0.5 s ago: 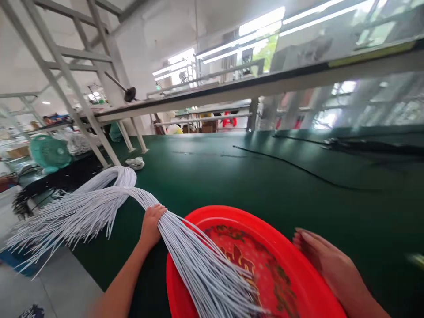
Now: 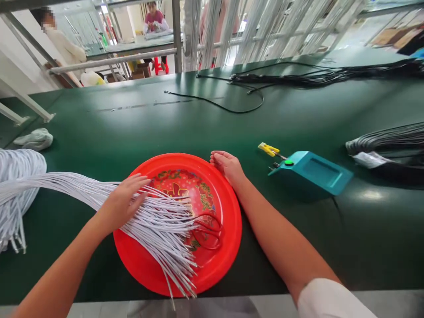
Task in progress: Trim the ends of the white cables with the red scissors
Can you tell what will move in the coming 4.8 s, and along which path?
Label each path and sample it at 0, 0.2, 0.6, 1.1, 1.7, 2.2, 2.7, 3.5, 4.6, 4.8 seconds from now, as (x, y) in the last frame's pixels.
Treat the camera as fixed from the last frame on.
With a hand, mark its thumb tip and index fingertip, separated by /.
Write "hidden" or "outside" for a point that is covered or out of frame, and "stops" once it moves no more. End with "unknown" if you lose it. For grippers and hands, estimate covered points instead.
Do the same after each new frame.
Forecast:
bundle of white cables: (73, 185) (85, 186) (94, 188) (104, 188) (96, 190) stops
left hand: (144, 193)/(149, 181) (168, 189)/(163, 191) (166, 203)/(158, 211) (184, 198)/(182, 207) (184, 185)/(187, 186) (180, 182)/(179, 179) (179, 177)/(181, 179) (177, 182)/(180, 185) (179, 180)/(178, 183) (177, 179)/(177, 182)
right hand: (214, 154)/(213, 154) (211, 156)/(209, 155) (208, 161)/(205, 158) (208, 160)/(205, 158) (207, 159)/(203, 156) (206, 157)/(202, 155) (188, 175)/(181, 170) (183, 180)/(180, 182) (182, 175)/(180, 179) (181, 177)/(180, 180)

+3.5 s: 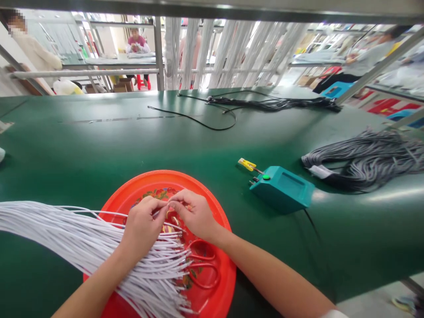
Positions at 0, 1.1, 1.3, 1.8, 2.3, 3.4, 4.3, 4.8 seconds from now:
right hand: (172, 203)/(169, 205) (171, 198)/(169, 201) (170, 200)/(168, 203) (177, 206)/(173, 205) (178, 205)/(172, 206) (173, 202)/(172, 208) (173, 202)/(169, 203) (179, 193)/(174, 196)

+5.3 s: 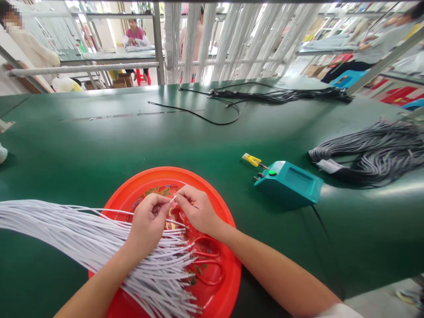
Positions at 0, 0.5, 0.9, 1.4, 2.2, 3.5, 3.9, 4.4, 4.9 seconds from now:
single white cable: (103, 209) (104, 208) (105, 208) (104, 209) (110, 209) (115, 212) (113, 213) (99, 213) (99, 210)
red scissors: (200, 259) (200, 259) (200, 259) (200, 259) (200, 259) (218, 256) (238, 221) (189, 206) (183, 215)
left hand: (170, 203)/(170, 205) (172, 204)/(173, 205) (172, 201)/(171, 203) (171, 202)/(172, 204) (166, 196)/(157, 193) (166, 198)/(159, 194) (161, 194)/(156, 190) (166, 197)/(167, 198) (167, 200)/(165, 202)
right hand: (177, 197)/(178, 205) (177, 200)/(177, 203) (181, 188)/(178, 194) (177, 196)/(176, 199) (178, 207)/(173, 199) (231, 269)/(219, 255) (227, 225)/(206, 205) (173, 207)/(176, 195) (170, 215)/(170, 201)

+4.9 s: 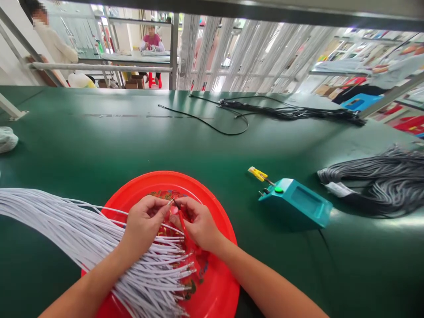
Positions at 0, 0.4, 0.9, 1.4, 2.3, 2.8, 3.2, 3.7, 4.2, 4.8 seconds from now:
red scissors: (184, 223) (180, 225) (182, 226) (187, 219) (182, 226) (184, 227) (191, 219) (197, 214) stops
right hand: (170, 221)/(172, 206) (170, 219)/(170, 207) (172, 218)/(171, 210) (176, 211)/(178, 204) (172, 219)/(171, 211) (173, 219)/(170, 210) (179, 207)/(178, 201) (179, 207)/(183, 197) (184, 199)/(186, 194) (182, 204)/(185, 196)

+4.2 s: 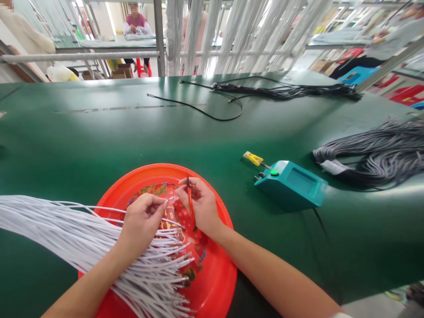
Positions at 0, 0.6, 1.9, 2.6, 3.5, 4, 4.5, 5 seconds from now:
right hand: (177, 192)/(179, 186) (175, 197)/(178, 189) (173, 200)/(179, 192) (175, 194)/(180, 188) (172, 201)/(176, 193) (174, 197)/(180, 190) (172, 199)/(178, 191) (174, 201)/(177, 193)

